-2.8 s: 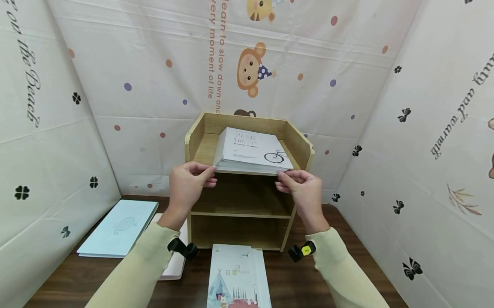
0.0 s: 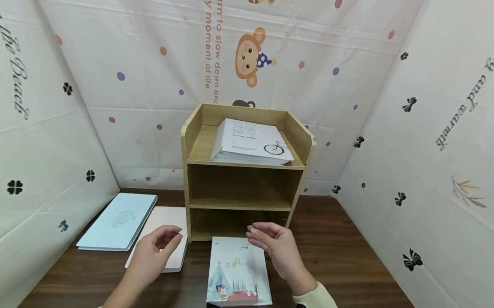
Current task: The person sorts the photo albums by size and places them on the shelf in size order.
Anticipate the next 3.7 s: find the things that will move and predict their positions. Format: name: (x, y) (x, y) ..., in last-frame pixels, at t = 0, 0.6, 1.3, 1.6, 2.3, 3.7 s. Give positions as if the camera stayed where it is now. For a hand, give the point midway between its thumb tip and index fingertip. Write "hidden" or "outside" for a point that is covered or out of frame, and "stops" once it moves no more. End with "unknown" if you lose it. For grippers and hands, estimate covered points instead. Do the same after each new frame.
left hand: (182, 236) (168, 250) (152, 251) (145, 248) (139, 247) (137, 250)
right hand: (254, 231) (243, 246) (230, 249) (223, 249) (213, 244) (185, 247)

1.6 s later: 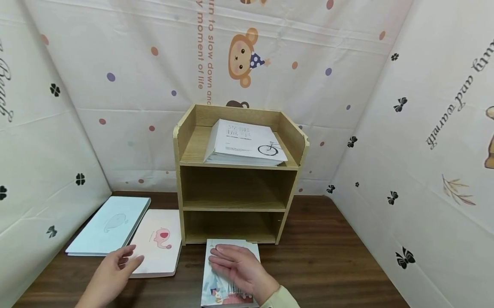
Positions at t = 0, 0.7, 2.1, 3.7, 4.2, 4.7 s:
left hand: (138, 252) (132, 251) (129, 255) (126, 252) unknown
right hand: (218, 251) (207, 246) (178, 250) (170, 251) stops

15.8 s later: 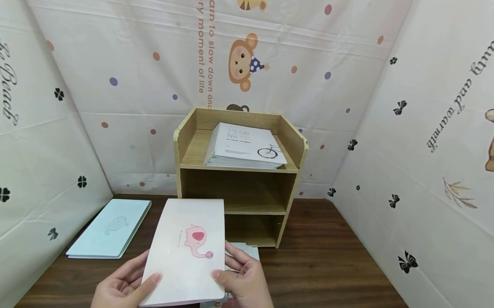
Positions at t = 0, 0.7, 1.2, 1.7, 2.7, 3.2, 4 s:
pink albums with elephant cover: (188, 250) (197, 249) (204, 247) (207, 243) (208, 232) (208, 225) (208, 216)
left hand: (156, 264) (167, 261) (174, 261) (180, 256) (183, 241) (184, 234) (185, 224)
right hand: (218, 259) (227, 259) (233, 260) (237, 255) (235, 241) (234, 233) (233, 223)

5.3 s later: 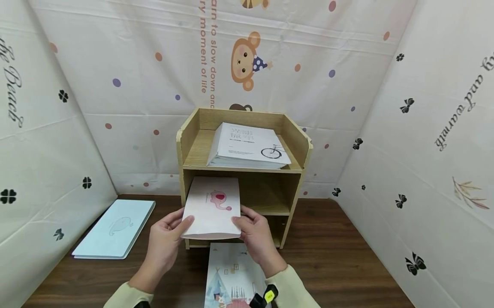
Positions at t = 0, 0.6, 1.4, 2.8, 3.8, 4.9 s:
pink albums with elephant cover: (212, 206) (213, 206) (212, 205) (212, 200) (213, 194) (213, 190)
left hand: (191, 214) (189, 212) (182, 221) (190, 222) (189, 218) (189, 216)
right hand: (237, 213) (237, 212) (236, 222) (233, 225) (234, 222) (235, 217)

